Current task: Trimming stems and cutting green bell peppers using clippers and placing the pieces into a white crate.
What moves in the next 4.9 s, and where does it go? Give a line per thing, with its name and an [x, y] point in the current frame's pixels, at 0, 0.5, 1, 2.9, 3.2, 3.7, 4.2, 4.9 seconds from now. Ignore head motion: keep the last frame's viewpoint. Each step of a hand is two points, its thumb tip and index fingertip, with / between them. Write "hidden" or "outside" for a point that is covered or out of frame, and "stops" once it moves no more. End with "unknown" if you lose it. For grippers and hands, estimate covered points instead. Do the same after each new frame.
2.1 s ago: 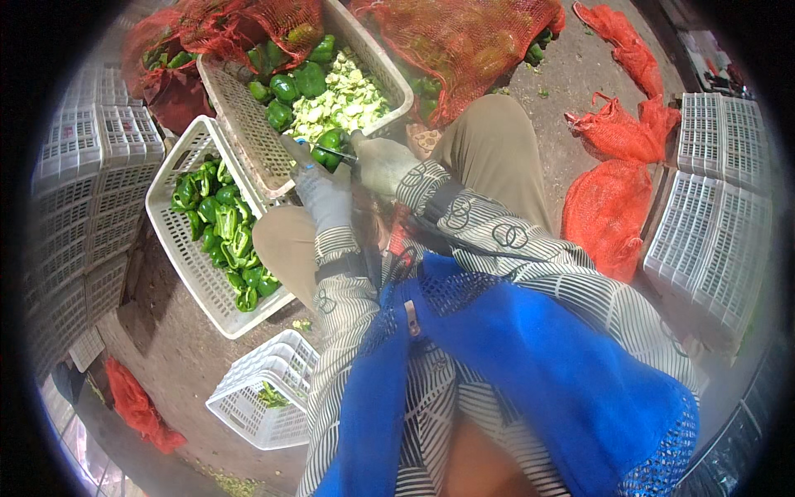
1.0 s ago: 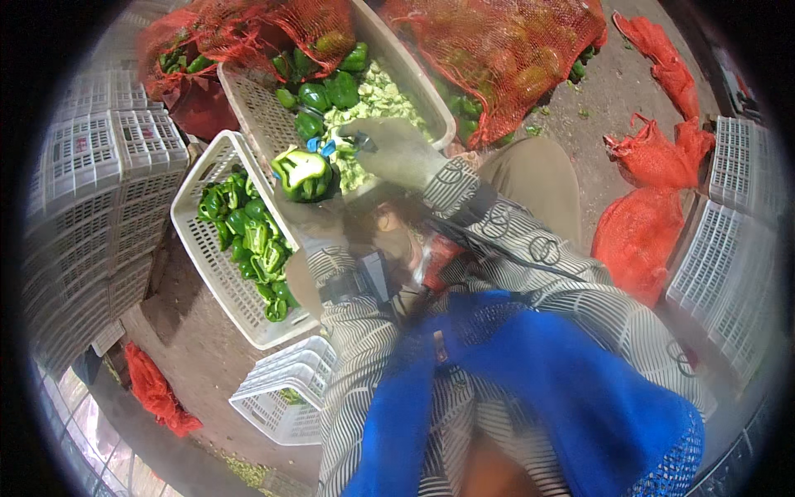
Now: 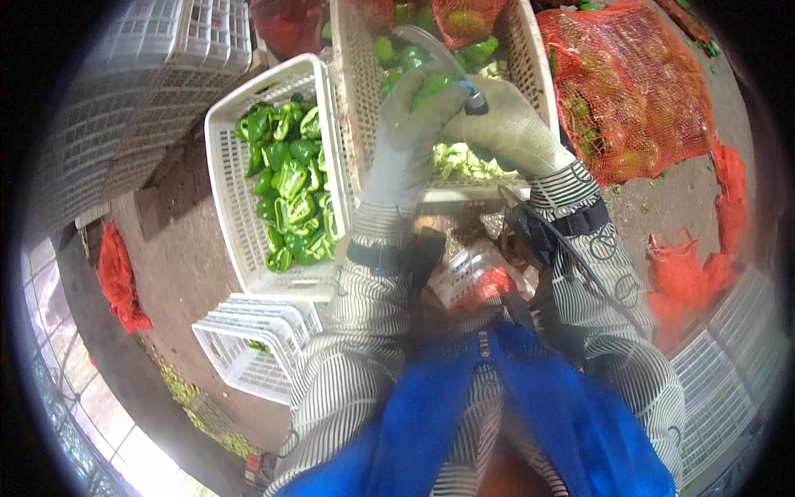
curved knife: [450, 65] [410, 87] [438, 74] [439, 57] [531, 61] [526, 55] [521, 38] [438, 47]
green bell pepper: [429, 89] [404, 110] [436, 104] [296, 116] hidden hidden hidden hidden
green bell pepper half: hidden hidden hidden [424, 104] [424, 104] [407, 110] [473, 58] [409, 102]
left hand: [463, 100]/[450, 77] [416, 123]/[424, 88] [443, 107]/[442, 75] [286, 86]/[294, 77] [313, 56]/[298, 47] [417, 118]/[416, 104] [447, 87]/[400, 7] [359, 82]/[409, 59]
right hand: [442, 134]/[440, 121] [417, 130]/[429, 98] [429, 128]/[427, 93] [444, 92]/[442, 82] [492, 71]/[493, 55] [541, 86]/[547, 81] [494, 94]/[474, 79] [419, 108]/[416, 76]

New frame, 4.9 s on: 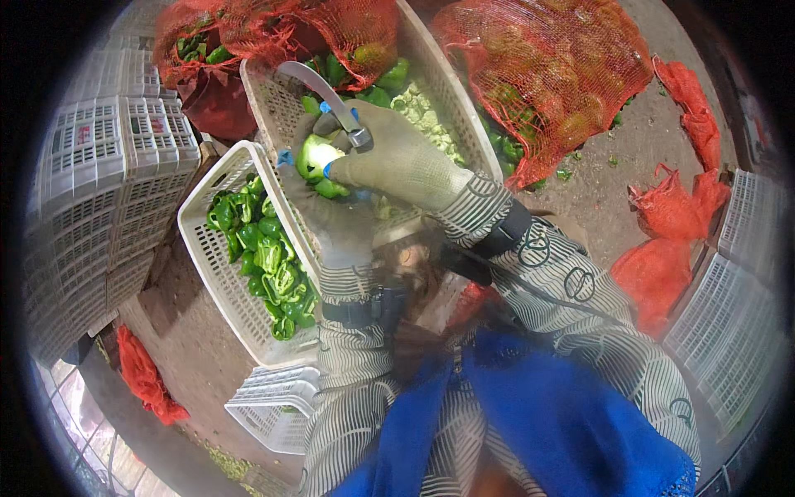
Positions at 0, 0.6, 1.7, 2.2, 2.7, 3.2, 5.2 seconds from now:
curved knife: [333, 102] [350, 135] [400, 97] [475, 88] [476, 84] [462, 84] hidden
green bell pepper half: [323, 165] [305, 156] hidden hidden hidden hidden hidden
green bell pepper: [372, 104] [372, 104] [372, 104] [373, 115] [384, 106] [382, 103] [390, 224]
left hand: [275, 163]/[315, 121] [252, 161]/[301, 118] [287, 118]/[267, 104] [383, 107]/[349, 98] [395, 117]/[370, 96] [409, 128]/[371, 92] [370, 214]/[329, 212]
right hand: [333, 168]/[326, 135] [345, 155]/[334, 135] [439, 128]/[433, 123] [497, 114]/[499, 88] [498, 113]/[499, 83] [475, 115]/[473, 89] [416, 253]/[422, 235]

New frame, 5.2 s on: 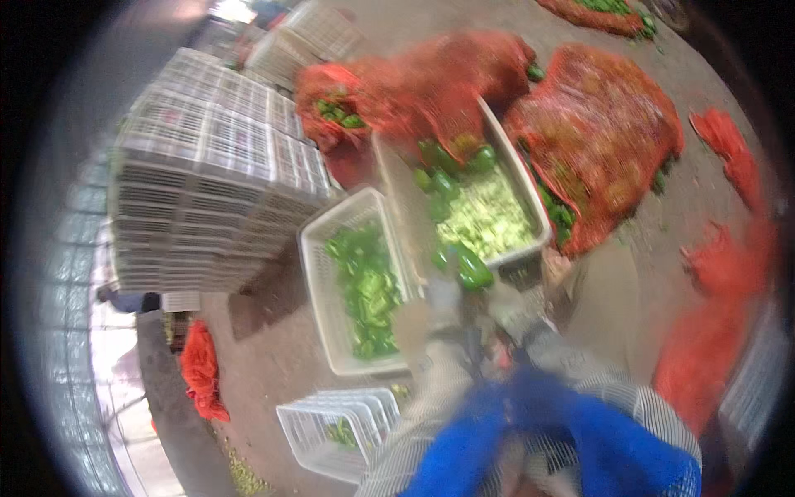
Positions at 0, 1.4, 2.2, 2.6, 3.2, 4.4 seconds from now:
curved knife: hidden [463, 223] [427, 209] hidden hidden [440, 171]
green bell pepper: [465, 266] [462, 287] [430, 261] [396, 232] [438, 176] [428, 194]
left hand: [449, 253]/[419, 250] [458, 247]/[436, 225] [409, 238]/[417, 223] [379, 220]/[384, 187] [449, 193]/[413, 163] [409, 183]/[430, 169]
right hand: [483, 294]/[490, 283] [469, 265]/[465, 218] [450, 232]/[432, 205] [450, 210]/[447, 186] [438, 209]/[424, 161] [431, 197]/[438, 198]

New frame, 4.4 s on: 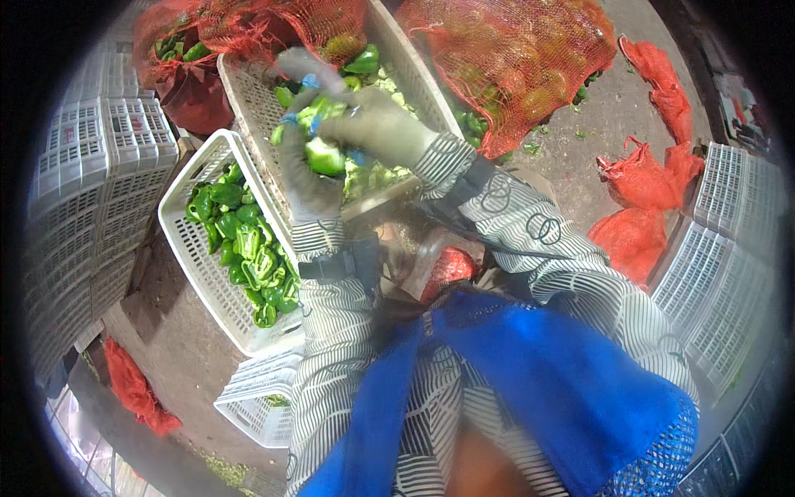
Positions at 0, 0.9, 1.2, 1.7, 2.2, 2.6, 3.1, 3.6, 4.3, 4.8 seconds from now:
curved knife: [325, 93] [313, 92] [331, 63] [344, 76] [444, 27] [432, 42] [481, 18] [488, 31] [392, 25] [281, 123]
green bell pepper: [318, 142] [317, 103] [298, 121] [189, 242] hidden hidden hidden hidden hidden hidden
long green bell pepper half: hidden hidden hidden hidden [387, 78] [387, 78] [387, 78] [345, 70] [490, 4] [272, 118]
left hand: [280, 120]/[308, 92] [295, 131]/[296, 108] [261, 127]/[274, 100] [200, 240]/[170, 231] [326, 114]/[324, 105] [367, 128]/[365, 128] [356, 91]/[348, 86] [348, 90]/[312, 90] [320, 129]/[272, 82] [225, 146]/[238, 119]
right hand: [316, 135]/[325, 132] [327, 148]/[325, 138] [342, 102]/[341, 87] [359, 121]/[353, 109] [447, 50]/[451, 36] [454, 68]/[455, 52] [463, 38]/[459, 34] [488, 56]/[489, 41] [377, 65]/[369, 71] [310, 143]/[292, 127]

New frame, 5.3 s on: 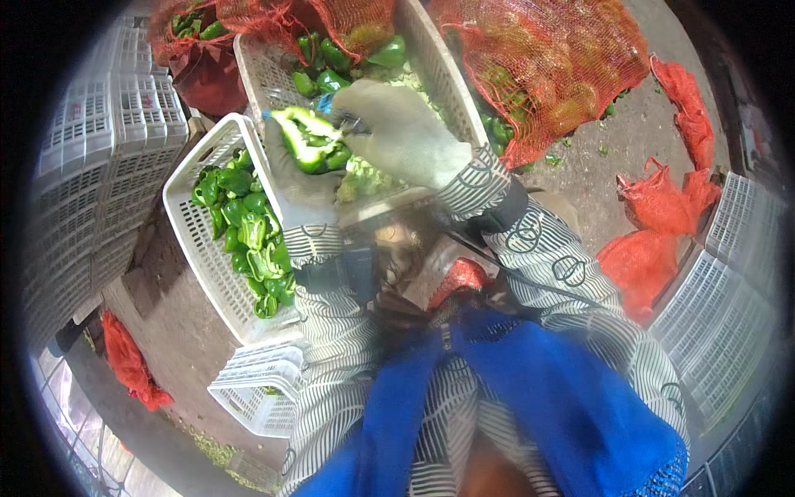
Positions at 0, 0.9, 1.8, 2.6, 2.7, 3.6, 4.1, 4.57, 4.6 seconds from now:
curved knife: [338, 122] [336, 104] [375, 80] [441, 84] [447, 91] [399, 193] [379, 189] [394, 213] [392, 213]
long green bell pepper half: [311, 140] [365, 116] [183, 243] hidden hidden hidden hidden hidden hidden
left hand: [264, 129]/[293, 114] [292, 109]/[323, 91] [229, 181]/[197, 173] [344, 70]/[324, 37] [348, 72]/[320, 40] [378, 217]/[350, 192] [364, 199]/[341, 176] [346, 189]/[337, 179] [349, 189]/[338, 179]
right hand: [346, 135]/[337, 114] [360, 126]/[359, 110] [394, 98]/[388, 89] [477, 102]/[477, 87] [478, 108]/[479, 91] [393, 228]/[391, 214] [389, 209]/[400, 204] [410, 247]/[412, 240] [408, 246]/[410, 240]

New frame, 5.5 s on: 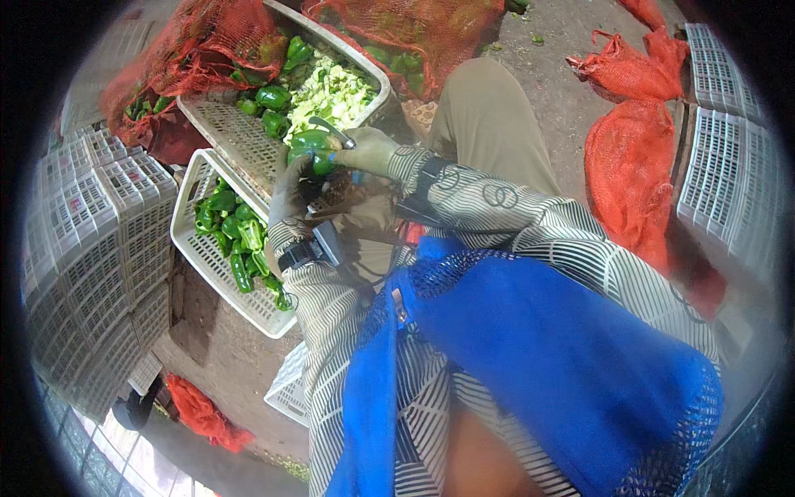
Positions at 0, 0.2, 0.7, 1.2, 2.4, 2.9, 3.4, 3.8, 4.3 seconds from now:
curved knife: [334, 130] [317, 121] [275, 148] [271, 154] [257, 163] [270, 155] [268, 151] [245, 157] [308, 104]
green bell pepper with brown patch: [313, 152] [308, 158] [255, 148] [236, 171] [243, 161] [263, 176] [235, 158] [238, 172] [219, 181]
left hand: [306, 161]/[290, 149] [303, 164]/[277, 146] [285, 152]/[227, 147] [254, 171]/[224, 163] [268, 173]/[222, 154] [281, 179]/[259, 148] [244, 178]/[215, 164] [258, 178]/[216, 184] [218, 201]/[207, 186]
right hand: [337, 162]/[342, 159] [330, 152]/[324, 140] [313, 138]/[283, 108] [292, 149]/[277, 106] [295, 143]/[272, 109] [304, 124]/[294, 105] [307, 154]/[301, 133] [297, 157]/[276, 121] [337, 112]/[318, 90]

